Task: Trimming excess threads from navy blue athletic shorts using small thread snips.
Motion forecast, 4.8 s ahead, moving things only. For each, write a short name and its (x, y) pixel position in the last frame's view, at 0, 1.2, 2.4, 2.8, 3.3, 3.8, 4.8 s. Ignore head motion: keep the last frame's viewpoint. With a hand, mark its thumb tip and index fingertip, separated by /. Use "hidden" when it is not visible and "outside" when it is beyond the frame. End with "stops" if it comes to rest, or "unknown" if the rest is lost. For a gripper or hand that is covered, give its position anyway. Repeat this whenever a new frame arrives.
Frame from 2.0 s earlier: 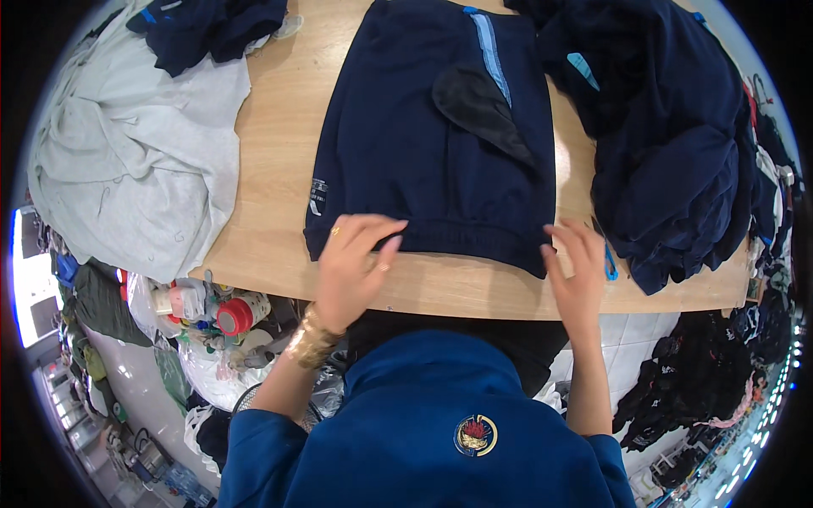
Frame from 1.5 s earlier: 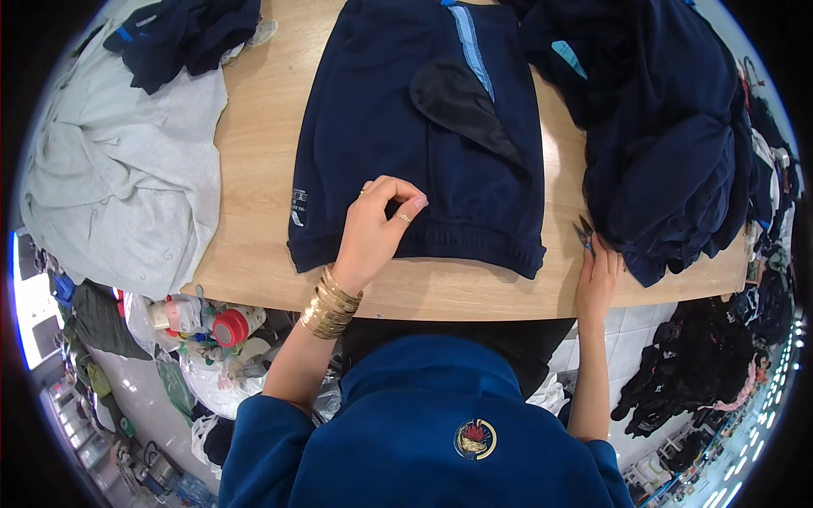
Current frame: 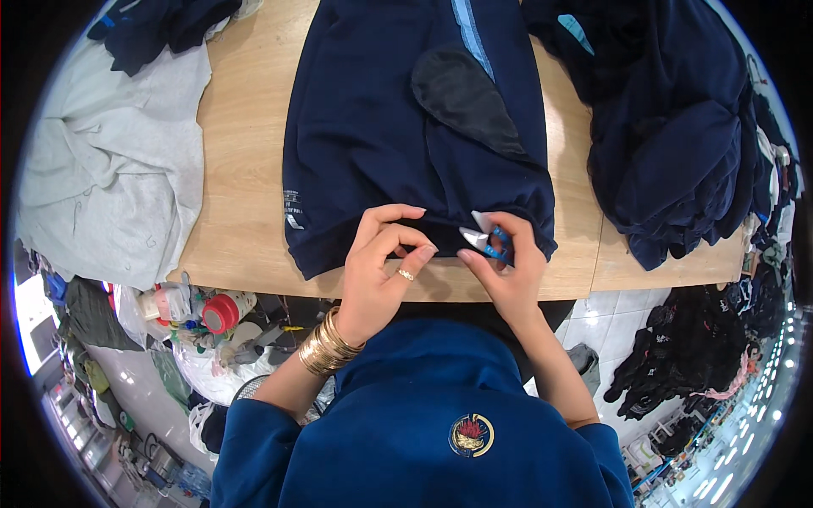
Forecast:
navy blue athletic shorts: (417, 133) (408, 128) (415, 141) (420, 144) (425, 148) stops
blue-handled thread snips: (489, 241) (562, 239) (440, 283) (448, 290) (451, 300) (463, 304) (467, 298)
left hand: (426, 250)/(424, 245) (372, 338)/(350, 349) (381, 271)/(387, 261) (395, 279)/(396, 270) (399, 289)/(399, 286) (400, 291)/(400, 287) (400, 278)/(394, 283)
right hand: (473, 245)/(486, 225) (541, 246)/(562, 229) (430, 288)/(452, 251) (440, 296)/(470, 267) (444, 302)/(475, 275) (453, 307)/(482, 281) (454, 302)/(484, 283)

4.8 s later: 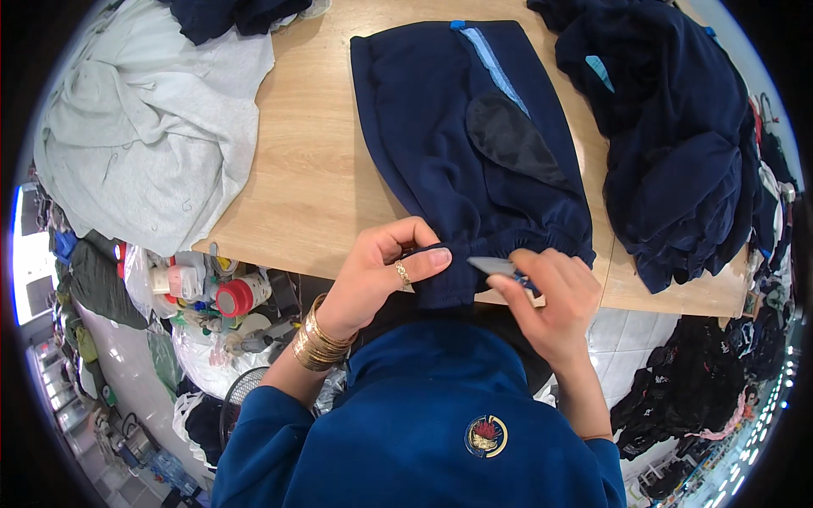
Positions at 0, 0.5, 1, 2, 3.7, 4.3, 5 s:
navy blue athletic shorts: (473, 155) (469, 158) (471, 159) (470, 159) (490, 154) (455, 21) (410, 116)
blue-handled thread snips: (504, 269) (490, 300) (495, 294) (520, 273) (736, 148) (599, 182) (478, 218)
left hand: (444, 255)/(436, 261) (446, 251)/(435, 255) (446, 248)/(427, 227) (446, 255)/(429, 221) (238, 93)/(229, 133) unknown
right hand: (486, 283)/(514, 268) (476, 311)/(505, 292) (483, 304)/(511, 286) (496, 289)/(519, 271) (704, 132)/(705, 146) unknown

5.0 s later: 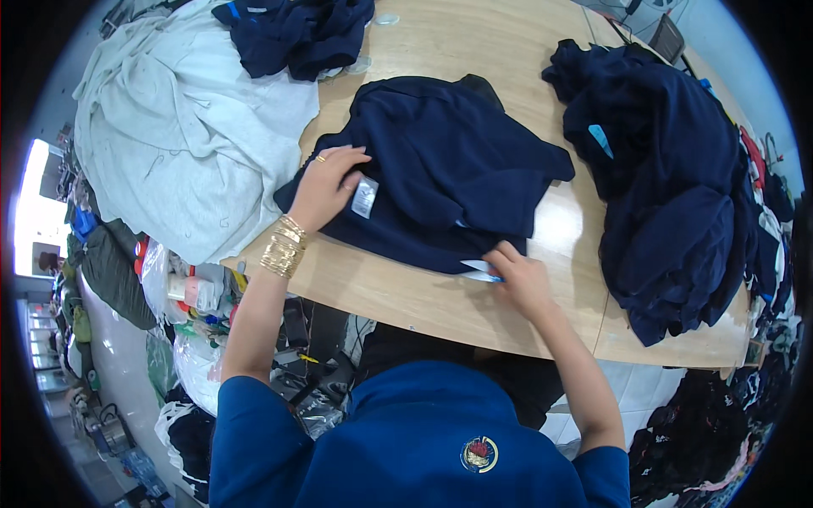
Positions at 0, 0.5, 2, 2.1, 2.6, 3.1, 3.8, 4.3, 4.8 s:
navy blue athletic shorts: (432, 175) (448, 214) (468, 218) (465, 217) (465, 215) (475, 217) (497, 211) (495, 214) (491, 222)
blue-handled thread snips: (484, 272) (481, 266) (617, 302) (617, 304) (607, 303) (573, 267) (596, 272) (567, 304) (559, 319)
left hand: (359, 181)/(363, 158) (413, 240)/(414, 225) (353, 235)/(358, 236) (342, 266)/(350, 269) (412, 316)/(418, 315) (531, 277)/(539, 271) (558, 264)/(550, 267) (540, 258)/(541, 265) (525, 289)/(523, 283)
right hand: (501, 277)/(489, 258) (478, 261)/(469, 246) (604, 292)/(604, 286) (604, 294)/(603, 287) (597, 292)/(597, 290) (558, 264)/(562, 259) (571, 271)/(569, 264) (554, 308)/(571, 295) (548, 321)/(564, 314)

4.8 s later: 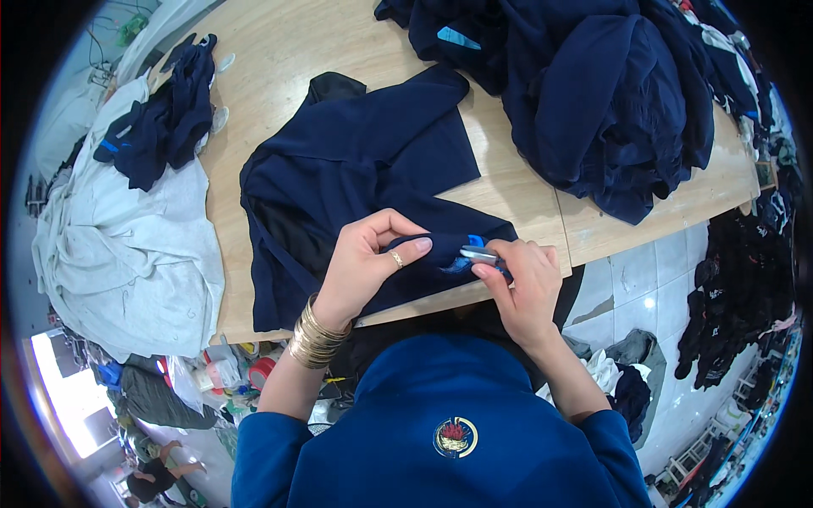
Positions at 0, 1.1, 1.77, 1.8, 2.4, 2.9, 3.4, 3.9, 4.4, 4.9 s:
navy blue athletic shorts: (356, 201) (355, 202) (347, 202) (348, 201) (346, 203) (350, 202) (360, 212) (359, 216) (355, 217) (342, 212)
blue-handled thread snips: (485, 257) (491, 262) (493, 242) (491, 247) (469, 256) (512, 231) (523, 235) (539, 241) (540, 237) (492, 288)
left hand: (426, 246)/(423, 240) (439, 250)/(436, 222) (420, 236)/(419, 213) (421, 236)/(419, 211) (428, 242)/(423, 208) (422, 244)/(416, 208) (305, 210)/(294, 178) (287, 227)/(275, 190) (287, 233)/(275, 196) (210, 265)/(201, 239)
right hand: (472, 266)/(490, 248) (468, 257)/(478, 246) (473, 246)/(494, 227) (471, 255)/(495, 234) (451, 268)/(481, 251) (490, 238)/(499, 228) (493, 261)/(497, 257) (505, 265)/(507, 251) (508, 260)/(507, 250) (470, 293)/(461, 284)

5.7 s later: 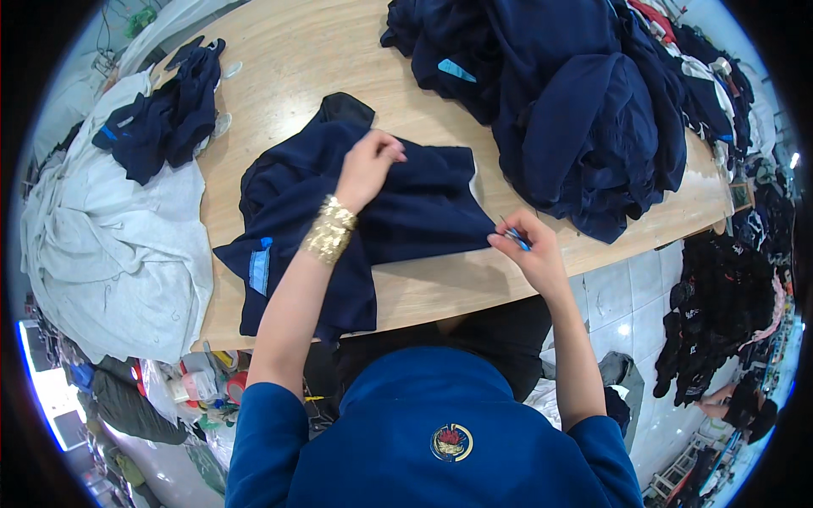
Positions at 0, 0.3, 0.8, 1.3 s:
navy blue athletic shorts: (349, 216) (365, 219) (372, 230) (374, 224)
blue-handled thread snips: (516, 237) (498, 268) (512, 276) (501, 226)
left hand: (402, 152)/(400, 149) (446, 195)/(442, 180) (390, 183)/(380, 182) (399, 163)/(404, 150)
right hand: (492, 241)/(502, 234) (484, 274)/(485, 264) (498, 278)/(499, 263) (498, 235)/(508, 224)

